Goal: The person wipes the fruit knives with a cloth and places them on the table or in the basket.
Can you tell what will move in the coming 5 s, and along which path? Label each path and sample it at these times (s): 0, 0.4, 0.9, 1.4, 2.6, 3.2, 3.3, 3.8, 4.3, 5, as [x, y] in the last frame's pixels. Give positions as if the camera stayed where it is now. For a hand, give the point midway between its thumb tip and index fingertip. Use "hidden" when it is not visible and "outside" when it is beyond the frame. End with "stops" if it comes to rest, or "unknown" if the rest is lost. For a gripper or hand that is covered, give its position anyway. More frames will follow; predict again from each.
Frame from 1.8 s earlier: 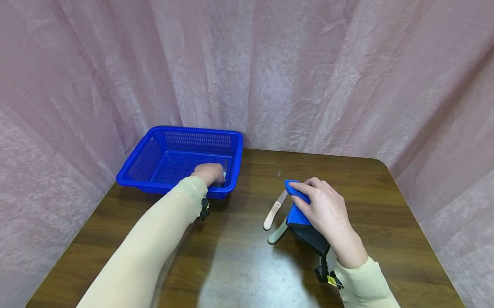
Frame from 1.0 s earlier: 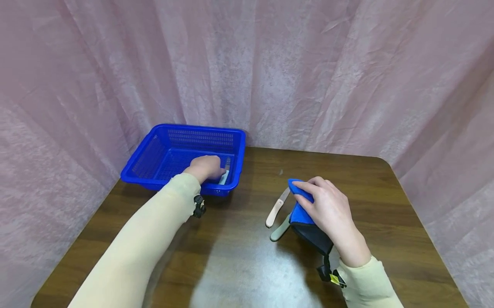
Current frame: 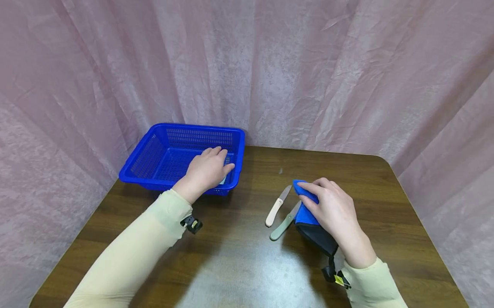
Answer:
blue and black cloth: [310, 217] [312, 219] [313, 219] [314, 220] [318, 223] stops
left hand: [227, 158] [234, 163] [243, 168] [253, 176] [273, 196] [274, 206] [274, 207] [274, 208] [272, 208] [267, 204]
right hand: [297, 190] [299, 191] [300, 191] [303, 193] [306, 196] [307, 198] stops

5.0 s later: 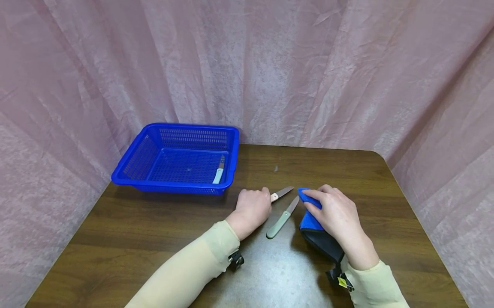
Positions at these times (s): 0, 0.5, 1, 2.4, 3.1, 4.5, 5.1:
blue and black cloth: [314, 223] [311, 222] [306, 219] [280, 211] [280, 213] [292, 205] [297, 202]
fruit knife with pale pink handle: [275, 197] [271, 195] [264, 189] [253, 183] stops
left hand: [263, 202] [258, 200] [250, 196] [241, 187] stops
right hand: [301, 197] [298, 194] [292, 190] [263, 184] [262, 186] [279, 177] [287, 175]

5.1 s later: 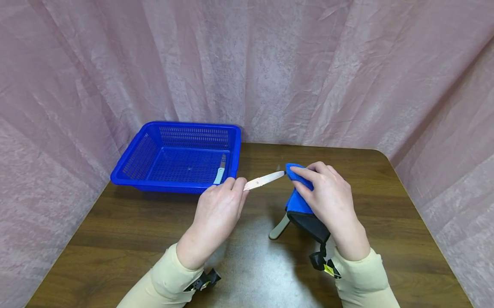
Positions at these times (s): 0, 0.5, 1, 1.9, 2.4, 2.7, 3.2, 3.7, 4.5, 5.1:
blue and black cloth: [301, 204] [297, 205] [288, 214] [288, 214] [293, 211] [295, 208] [300, 205] stops
right hand: [291, 175] [285, 176] [269, 186] [269, 187] [276, 182] [281, 179] [288, 177] stops

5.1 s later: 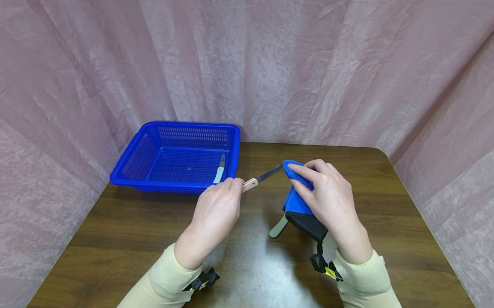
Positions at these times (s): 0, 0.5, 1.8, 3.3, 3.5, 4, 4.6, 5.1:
blue and black cloth: [299, 203] [297, 205] [282, 218] [292, 210] [294, 208] [297, 206] [299, 205] [288, 213]
right hand: [289, 173] [284, 175] [263, 190] [277, 181] [279, 179] [284, 177] [286, 175] [270, 184]

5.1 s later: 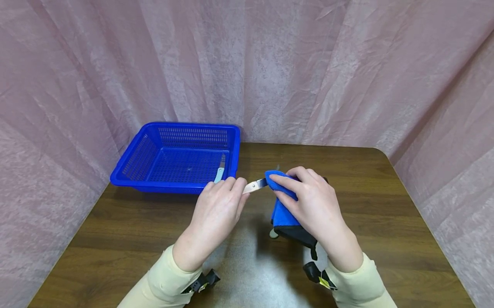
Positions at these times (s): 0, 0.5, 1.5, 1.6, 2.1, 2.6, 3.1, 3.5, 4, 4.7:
blue and black cloth: [288, 214] [282, 218] [287, 214] [288, 213] [293, 210] [297, 206] [299, 205] [300, 204] [297, 204] [290, 204]
fruit knife with pale pink handle: [254, 186] [252, 188] [254, 186] [254, 186] [254, 186] [254, 185] [253, 184] [252, 180] [242, 173] [220, 157]
left hand: [242, 191] [243, 192] [242, 192] [242, 192] [242, 191] [241, 191] [241, 189] [239, 185] [229, 181] [208, 165]
right hand: [270, 185] [264, 190] [270, 185] [271, 184] [278, 181] [284, 178] [288, 175] [289, 175] [285, 175] [275, 176]

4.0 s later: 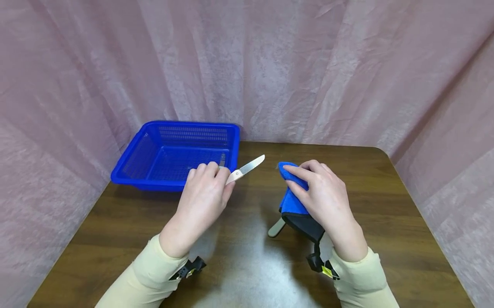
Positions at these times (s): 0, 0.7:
fruit knife with pale pink handle: [241, 172] [219, 156]
left hand: [227, 180] [206, 163]
right hand: [284, 174] [274, 175]

